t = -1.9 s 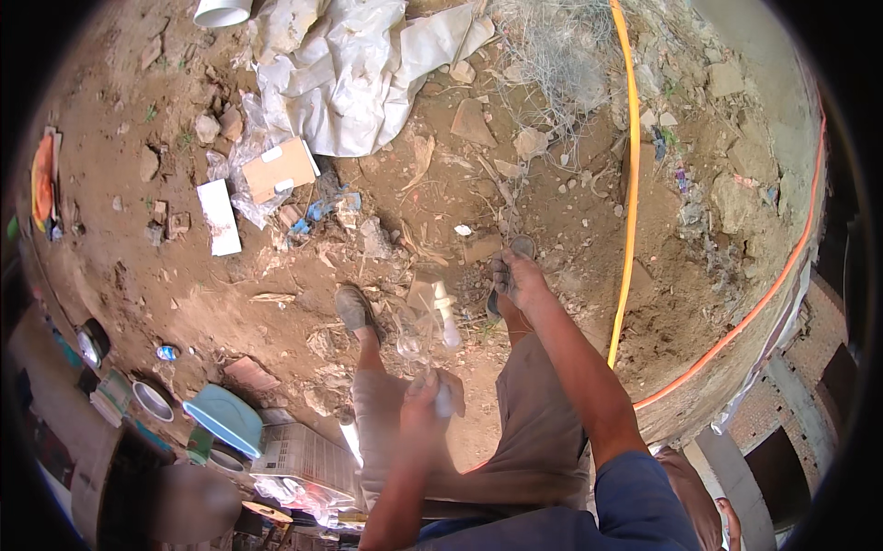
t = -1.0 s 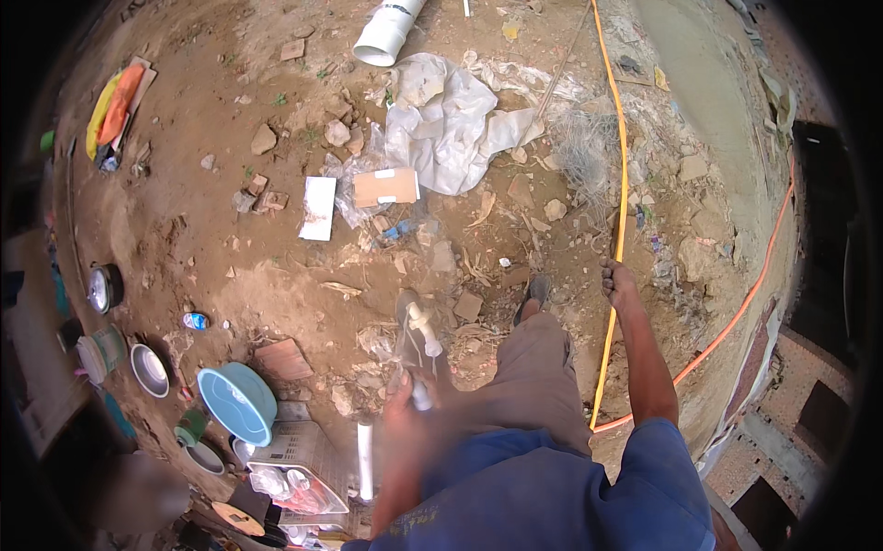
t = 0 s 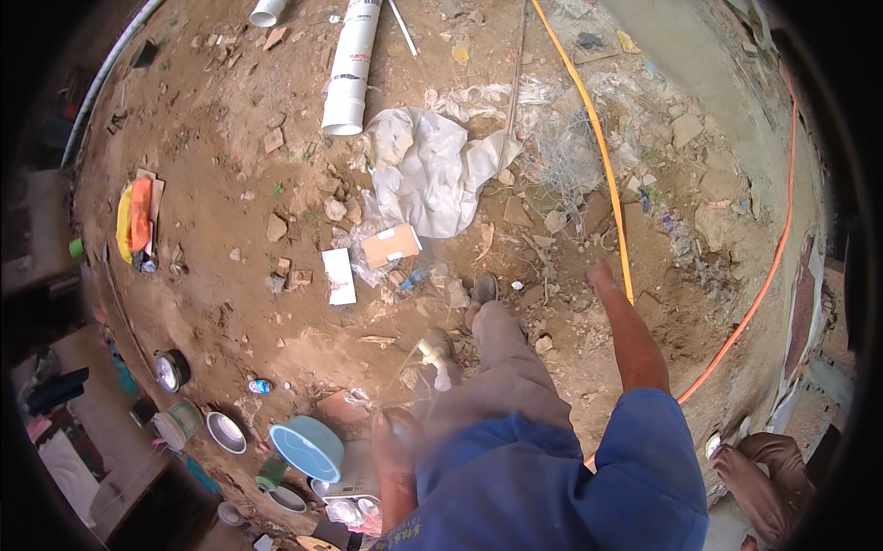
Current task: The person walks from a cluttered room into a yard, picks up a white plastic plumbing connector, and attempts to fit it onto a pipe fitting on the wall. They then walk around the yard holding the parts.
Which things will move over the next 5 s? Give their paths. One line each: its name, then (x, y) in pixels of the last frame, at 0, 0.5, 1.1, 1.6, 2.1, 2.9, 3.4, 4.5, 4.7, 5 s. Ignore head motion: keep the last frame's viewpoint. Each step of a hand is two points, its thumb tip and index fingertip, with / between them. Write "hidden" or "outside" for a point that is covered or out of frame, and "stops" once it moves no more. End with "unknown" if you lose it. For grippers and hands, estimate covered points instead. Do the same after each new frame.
white plastic plumbing fittings and tap tied with clear plastic: (402, 424) (356, 386) (234, 379) (190, 337) (106, 218) (80, 141) (82, 122) (115, 34) (122, 14) outside
left hand: (382, 415)/(392, 412) (333, 381)/(348, 380) (220, 372)/(234, 372) (179, 329)/(189, 326) (98, 219)/(108, 212) (77, 143)/(83, 137) (79, 126)/(83, 119) (112, 35)/(116, 31) (118, 15)/(122, 12) unknown
right hand: (585, 264)/(584, 262) (566, 317)/(565, 321) (532, 287)/(535, 283) (469, 310)/(475, 309) (471, 159)/(477, 162) (264, 122)/(274, 128) (227, 72)/(230, 76) (186, 63)/(188, 68) (202, 24)/(204, 28) outside

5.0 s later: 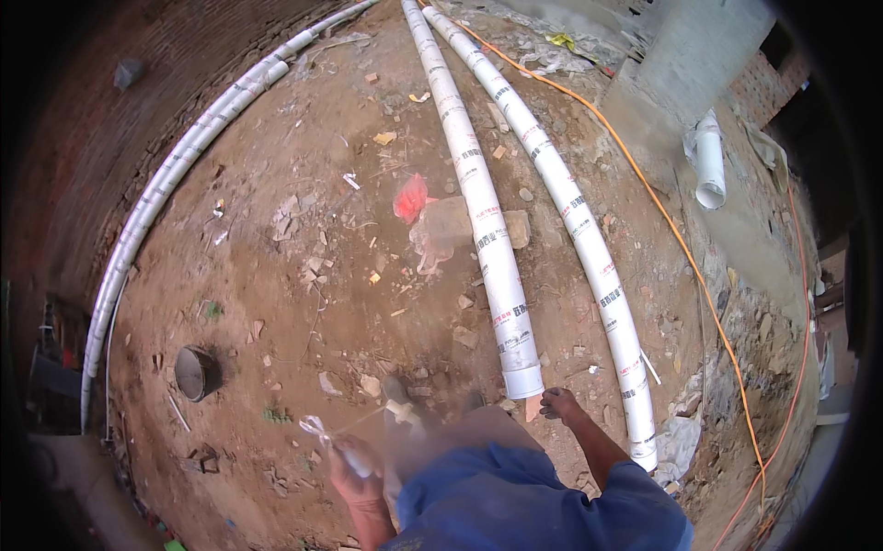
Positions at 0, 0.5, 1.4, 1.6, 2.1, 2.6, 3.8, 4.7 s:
white plastic plumbing fittings and tap tied with clear plastic: (356, 459) (294, 310) (260, 201) (257, 169) (255, 129) (254, 108) (299, 46) (309, 6)
left hand: (327, 451)/(344, 446) (280, 300)/(294, 302) (254, 193)/(259, 187) (249, 163)/(259, 160) (249, 123)/(257, 121) (248, 104)/(255, 101) (300, 42)/(305, 46) (304, 5)/(310, 7)
right hand: (542, 394)/(541, 395) (486, 359)/(485, 363) (441, 295)/(441, 300) (440, 297)/(443, 300) (409, 221)/(408, 228) (404, 214)/(404, 220) (355, 63)/(358, 63) (323, 7)/(324, 11)

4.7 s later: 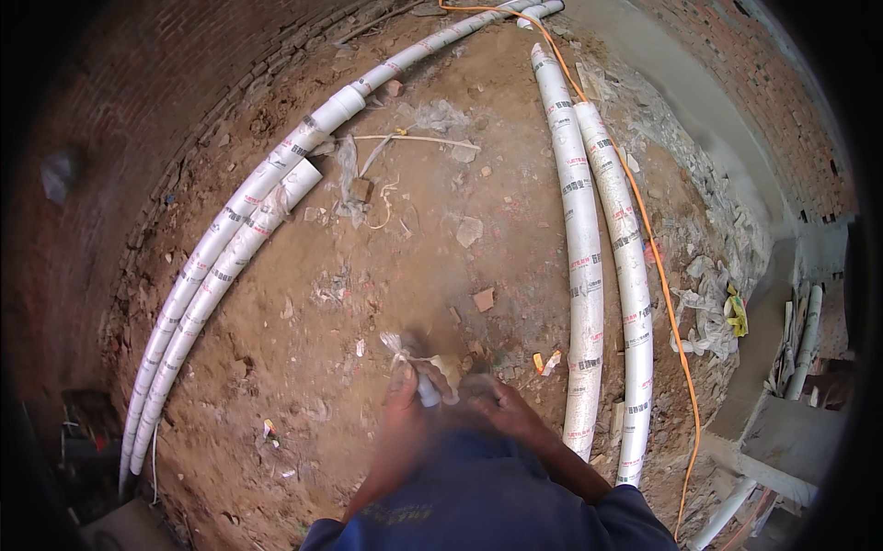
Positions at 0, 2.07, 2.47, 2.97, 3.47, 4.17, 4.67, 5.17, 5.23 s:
white plastic plumbing fittings and tap tied with clear plastic: (426, 388) (414, 19) outside outside outside outside outside outside outside
left hand: (405, 370)/(424, 372) (404, 14)/(416, 17) outside outside outside outside outside outside outside
right hand: (471, 400)/(468, 381) (422, 20)/(418, 32) (422, 3)/(419, 13) outside outside outside outside outside outside

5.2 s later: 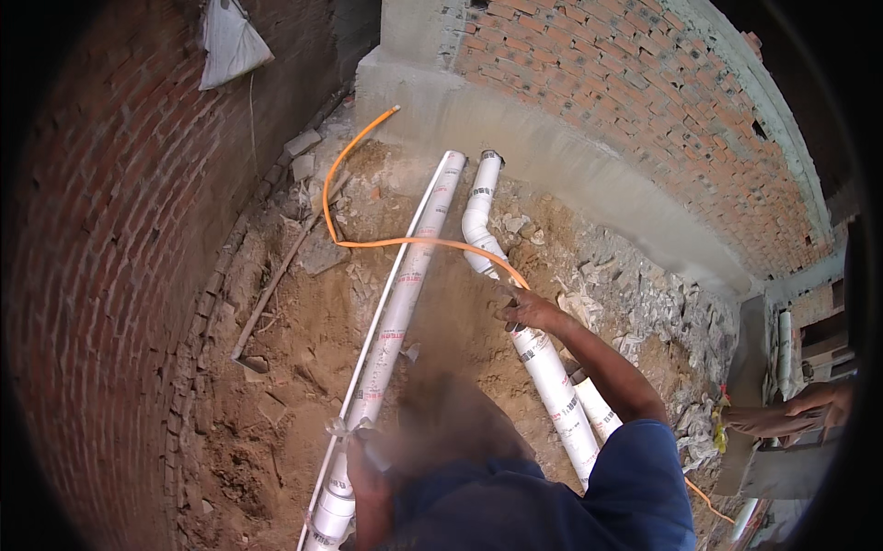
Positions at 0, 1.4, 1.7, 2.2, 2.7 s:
white plastic plumbing fittings and tap tied with clear plastic: (373, 452) (281, 284) (285, 223) (287, 192) (333, 211)
left hand: (348, 435)/(366, 433) (253, 271)/(270, 265) (267, 215)/(284, 213) (278, 183)/(291, 184) (323, 199)/(337, 203)
right hand: (499, 314)/(500, 289) (516, 337)/(519, 339) (486, 294)/(487, 293) (431, 280)/(437, 286) (454, 321)/(462, 327)

